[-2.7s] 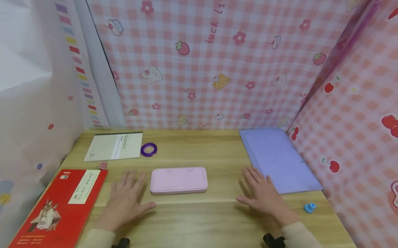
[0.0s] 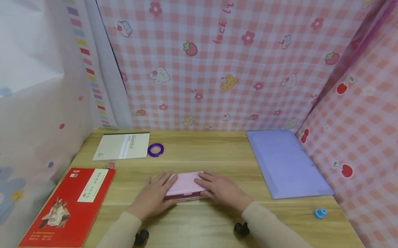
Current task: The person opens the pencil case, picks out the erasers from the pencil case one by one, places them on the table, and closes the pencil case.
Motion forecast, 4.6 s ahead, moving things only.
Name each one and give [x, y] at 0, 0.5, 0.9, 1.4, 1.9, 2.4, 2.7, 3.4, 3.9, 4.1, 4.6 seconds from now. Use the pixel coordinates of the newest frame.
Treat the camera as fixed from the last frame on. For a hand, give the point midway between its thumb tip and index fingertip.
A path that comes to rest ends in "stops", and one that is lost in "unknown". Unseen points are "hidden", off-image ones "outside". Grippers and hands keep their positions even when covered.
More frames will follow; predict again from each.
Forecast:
pink pencil case: [186, 186] [185, 186] [186, 181] [185, 177] stops
left hand: [178, 184] [170, 182] [165, 181] [168, 184] stops
right hand: [196, 184] [200, 171] [199, 161] [196, 159] [196, 159] [189, 168] [191, 179] [192, 180] [191, 180] [191, 180] [193, 177]

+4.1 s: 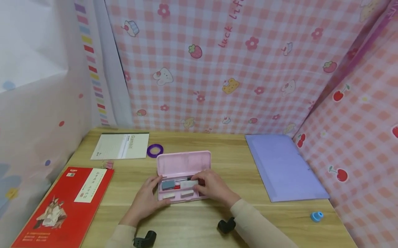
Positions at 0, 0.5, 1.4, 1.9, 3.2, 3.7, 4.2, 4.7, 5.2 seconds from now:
long white eraser: [189, 184] [191, 183] [231, 162] stops
pink eraser: [206, 182] [206, 182] [206, 182] [206, 182] [206, 182] [205, 182] [205, 182] [205, 183] [212, 175]
right hand: [192, 181] [194, 179] [233, 159] [231, 161] [216, 169] [204, 181] [202, 180] [201, 180] [210, 172]

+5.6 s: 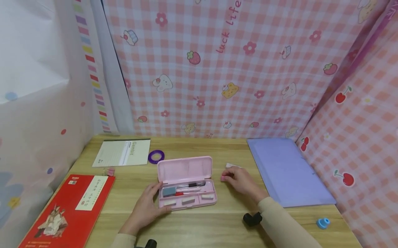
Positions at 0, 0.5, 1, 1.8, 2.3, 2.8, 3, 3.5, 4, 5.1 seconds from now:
blue eraser: [169, 192] [169, 192] [169, 192] [169, 192] [169, 192] [169, 192] [169, 191] [168, 193] [168, 193] [244, 178]
right hand: [220, 175] [219, 172] [218, 174] [218, 174] [213, 169] [178, 185] [172, 188] [169, 190] [169, 190] [242, 174]

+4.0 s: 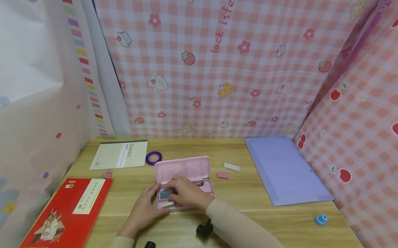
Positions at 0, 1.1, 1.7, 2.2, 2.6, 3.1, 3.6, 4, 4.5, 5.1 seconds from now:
blue eraser: [166, 194] [241, 177] stops
gray-white eraser: [186, 202] [186, 202] [186, 202] [186, 202] [186, 202] [186, 202] [186, 202] [185, 203] [185, 201] [227, 191]
right hand: [167, 191] [240, 173] [236, 174] [233, 176] [233, 176] [231, 174] [197, 189] [185, 198] [186, 196] [224, 186]

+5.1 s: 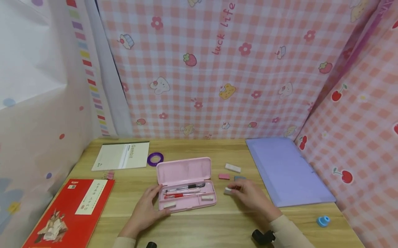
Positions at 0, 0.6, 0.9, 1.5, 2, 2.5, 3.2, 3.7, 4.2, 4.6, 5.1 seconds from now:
small white eraser: [170, 205] [170, 205] [170, 205] [170, 205] [170, 205] [170, 205] [169, 205] [168, 207] [177, 203] [228, 189] [236, 190]
right hand: [226, 187] [223, 184] [221, 183] [220, 185] [219, 185] [209, 185] [172, 199] [169, 202] [179, 198] [226, 185] [234, 185]

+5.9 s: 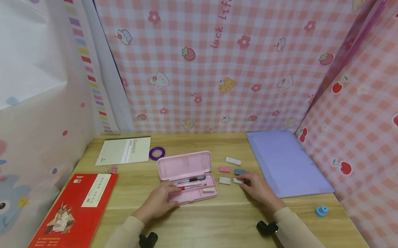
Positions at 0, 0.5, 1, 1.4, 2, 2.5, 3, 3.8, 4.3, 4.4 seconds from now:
small white eraser: [208, 190] [208, 190] [208, 190] [207, 190] [205, 189] [205, 189] [206, 189] [252, 182] stops
right hand: [235, 179] [235, 179] [218, 181] [206, 185] [203, 184] [203, 187] [204, 187] [248, 179] stops

